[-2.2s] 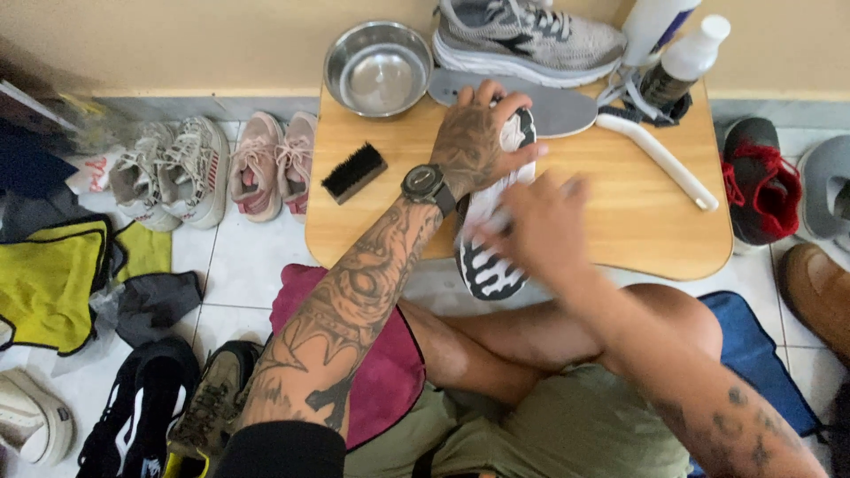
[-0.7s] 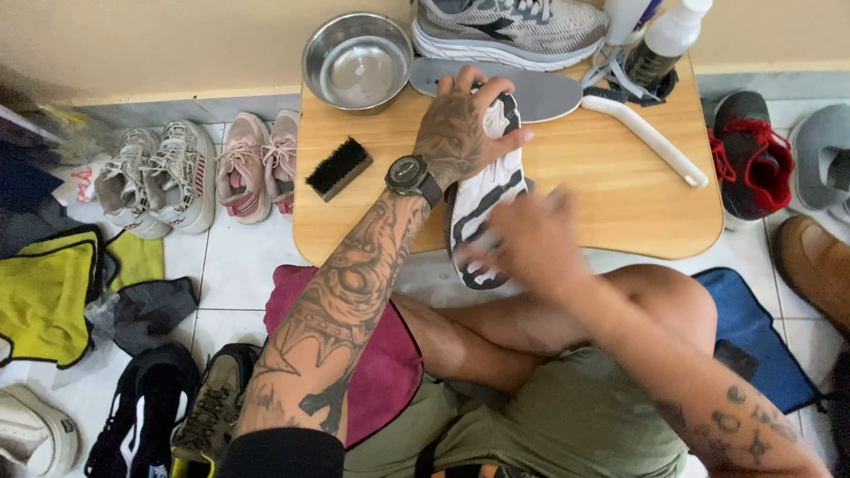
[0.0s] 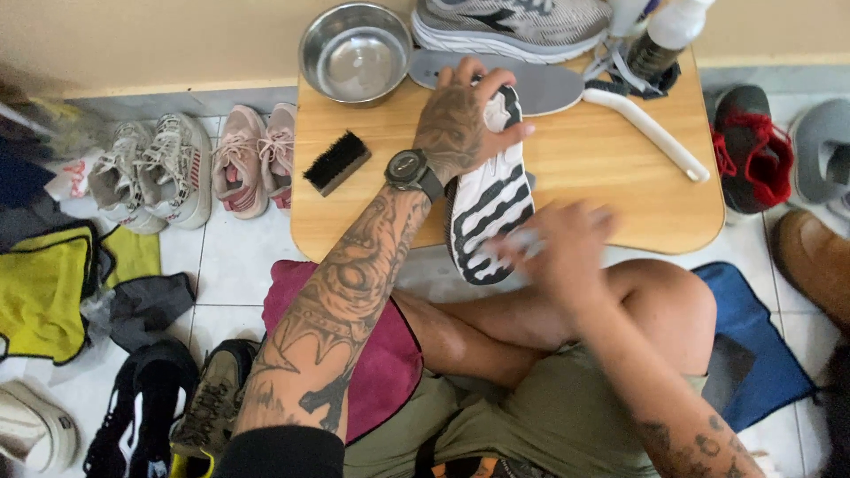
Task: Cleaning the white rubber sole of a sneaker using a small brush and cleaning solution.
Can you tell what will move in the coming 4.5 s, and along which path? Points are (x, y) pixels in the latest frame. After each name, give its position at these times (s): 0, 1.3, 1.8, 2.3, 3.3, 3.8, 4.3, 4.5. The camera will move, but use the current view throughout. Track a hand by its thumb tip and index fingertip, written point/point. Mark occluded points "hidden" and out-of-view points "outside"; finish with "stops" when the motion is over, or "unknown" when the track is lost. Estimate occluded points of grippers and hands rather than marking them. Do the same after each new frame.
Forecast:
sneaker with black and white sole: (489, 182) (499, 190) (505, 192) (501, 192) (495, 182) stops
small grey brush: (526, 242) (382, 43) (394, 69) (435, 112) (541, 223) (536, 233) (544, 217) (534, 221)
left hand: (524, 130)/(510, 83) (497, 111)/(475, 67) (432, 139)/(413, 102) (466, 138)/(445, 94) (531, 128)/(515, 81) (531, 132)/(515, 83) (533, 127)/(517, 80) (532, 130)/(513, 87)
right hand: (489, 247)/(525, 231) (415, 64)/(398, 17) (418, 64)/(413, 44) (399, 40)/(406, 22) (496, 228)/(537, 219) (488, 242)/(523, 229) (511, 226)/(543, 206) (492, 233)/(530, 221)

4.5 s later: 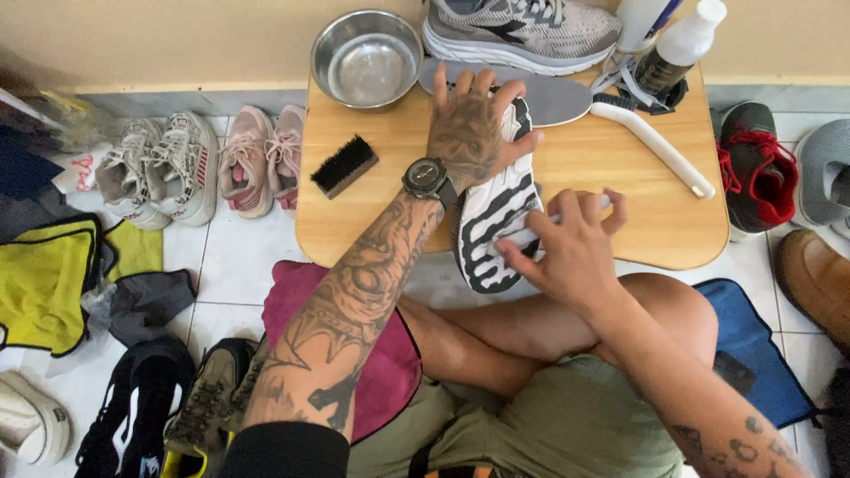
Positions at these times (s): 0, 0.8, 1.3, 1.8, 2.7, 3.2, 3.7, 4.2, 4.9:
sneaker with black and white sole: (497, 191) (508, 184) (504, 170) (499, 177) (500, 182) (499, 184) (491, 180) (501, 176) (501, 175)
small grey brush: (539, 228) (555, 216) (547, 206) (541, 205) (533, 188) (525, 190) (502, 210) (518, 202) (544, 230)
left hand: (537, 137)/(519, 93) (536, 110)/(524, 96) (527, 179)/(538, 127) (522, 183)/(517, 98) (510, 158)/(524, 104) (507, 154)/(523, 105) (503, 155)/(523, 105) (513, 150)/(528, 99) (515, 179)/(524, 97)
right hand: (497, 239)/(535, 228) (514, 226)/(551, 214) (519, 232)/(549, 195) (502, 223)/(534, 197) (490, 203)/(532, 167) (490, 211)/(524, 178) (466, 231)/(499, 196) (482, 233)/(511, 192) (495, 251)/(537, 219)

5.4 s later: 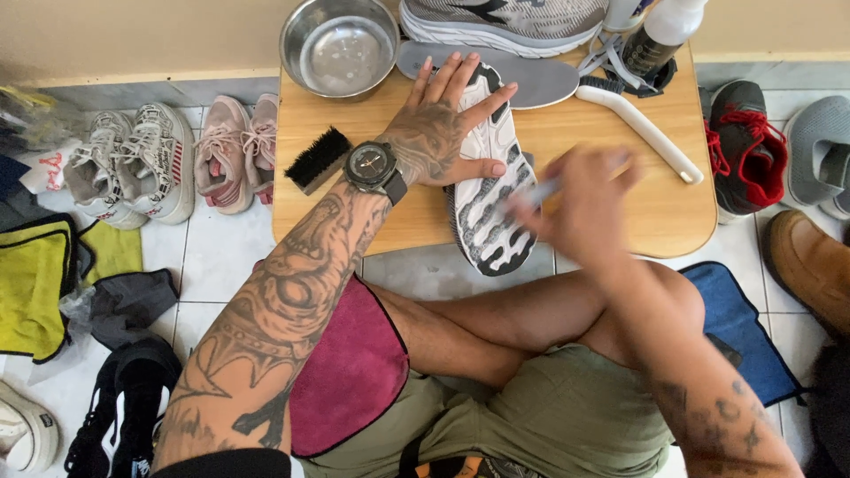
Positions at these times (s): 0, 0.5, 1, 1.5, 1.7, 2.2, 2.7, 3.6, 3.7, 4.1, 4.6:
small grey brush: (550, 187) (550, 176) (562, 159) (577, 170) (567, 179) (571, 183) (552, 201) (490, 216) (527, 164) (512, 188) (516, 177)
left hand: (502, 172)/(509, 86) (500, 169)/(510, 88) (496, 168)/(506, 90) (498, 169)/(506, 87) (497, 168)/(505, 86) (496, 174)/(505, 90) (498, 169)/(505, 85) (495, 154)/(510, 91) (492, 154)/(508, 89) (475, 132)/(492, 75) (477, 126)/(486, 70)
right hand: (502, 203)/(553, 174) (503, 192)/(548, 168) (526, 169)/(565, 149) (539, 175)/(582, 160) (535, 191)/(572, 168) (534, 192)/(570, 180) (508, 206)/(550, 193) (453, 236)/(485, 209) (492, 167)/(527, 156) (474, 206)/(509, 181) (480, 194)/(514, 164)

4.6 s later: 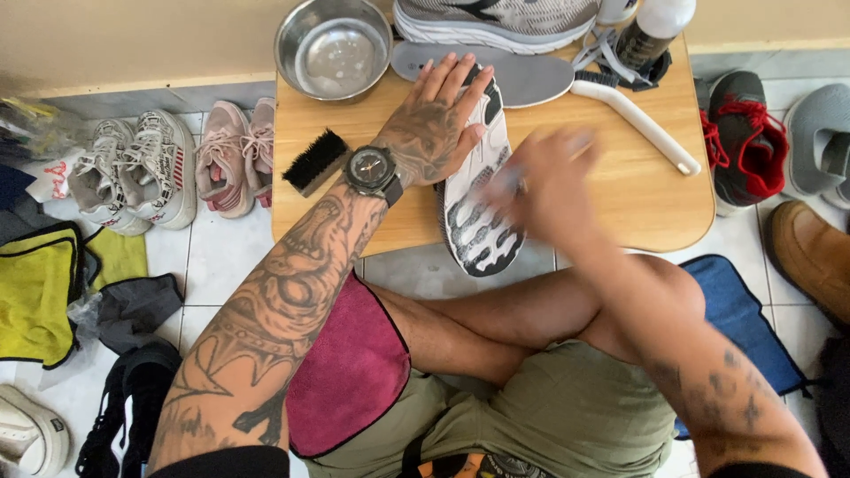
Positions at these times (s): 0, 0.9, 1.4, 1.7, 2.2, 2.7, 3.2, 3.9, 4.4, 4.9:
sneaker with black and white sole: (478, 170) (483, 167) (481, 167) (480, 165) (489, 161) (481, 181) (476, 191) (488, 126) (490, 128) (480, 126)
small grey brush: (515, 177) (562, 204) (562, 183) (555, 200) (560, 204) (519, 237) (519, 248) (538, 144) (556, 173) (528, 183)
left hand: (476, 126)/(485, 69) (494, 152)/(484, 64) (493, 152)/(479, 65) (496, 155)/(484, 64) (483, 108)/(414, 57) (483, 71)/(473, 76) (485, 109)/(478, 97) (503, 119)/(492, 41) (523, 148)/(496, 45) (509, 146)/(482, 46)
right hand: (479, 194)/(513, 163) (519, 207)/(561, 196) (529, 184)/(563, 178) (517, 211)/(555, 196) (525, 206)/(560, 197) (481, 260)/(514, 234) (478, 277)/(514, 247) (503, 154)/(536, 143) (522, 172)/(558, 162) (491, 196)/(527, 175)

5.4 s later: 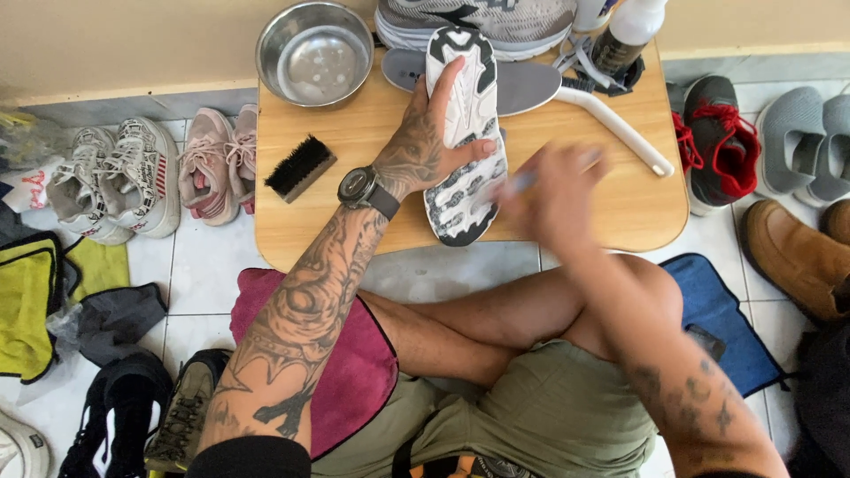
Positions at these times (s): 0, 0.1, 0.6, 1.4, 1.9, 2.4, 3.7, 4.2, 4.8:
sneaker with black and white sole: (464, 137) (465, 137) (464, 138) (467, 133) (467, 133) (473, 132) (471, 130) (486, 142) (486, 142)
small grey brush: (526, 179) (509, 213) (534, 204) (546, 168) (511, 181) (490, 237) (497, 211) (570, 171) (598, 206)
maroon and dark grey cloth: (341, 361) (341, 361) (341, 361) (341, 361) (341, 361) (341, 361) (341, 361) (341, 361) (304, 356)
left hand: (491, 151)/(463, 59) (490, 152)/(462, 59) (491, 151)/(459, 60) (496, 149)/(463, 60) (492, 149)/(464, 58) (496, 147)/(471, 56) (491, 146)/(469, 55) (493, 145)/(465, 55) (244, 355)/(234, 347)
right hand: (500, 186)/(527, 170) (469, 225)/(502, 207) (495, 215)/(537, 194) (516, 171)/(560, 164) (480, 180)/(518, 167) (460, 242)/(497, 230) (461, 223)/(496, 198) (569, 167)/(574, 164) (370, 353)/(376, 353)

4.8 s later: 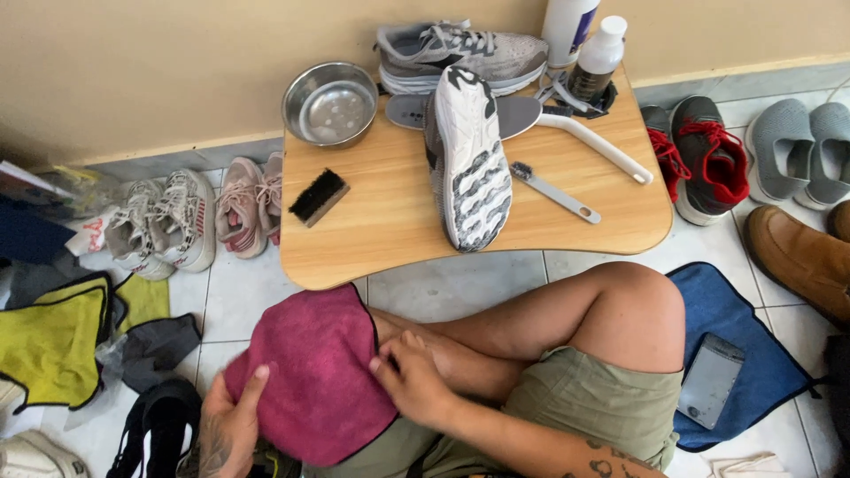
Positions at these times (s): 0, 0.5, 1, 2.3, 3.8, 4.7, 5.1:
sneaker with black and white sole: (469, 158) (469, 158) (460, 147) (449, 178) stops
maroon and dark grey cloth: (316, 372) (495, 330) (490, 216) (474, 215) (488, 239) (476, 237) (472, 237)
left hand: (261, 371)/(252, 367) (437, 351)/(435, 296) (470, 98)/(420, 82) (468, 127)/(433, 90) (467, 132)/(462, 99) stops
right hand: (377, 365)/(382, 364) (525, 280)/(499, 279) (444, 222)/(469, 180) (472, 182)/(473, 162) (489, 199)/(473, 173) (456, 219)/(442, 205) (439, 222)/(434, 204)

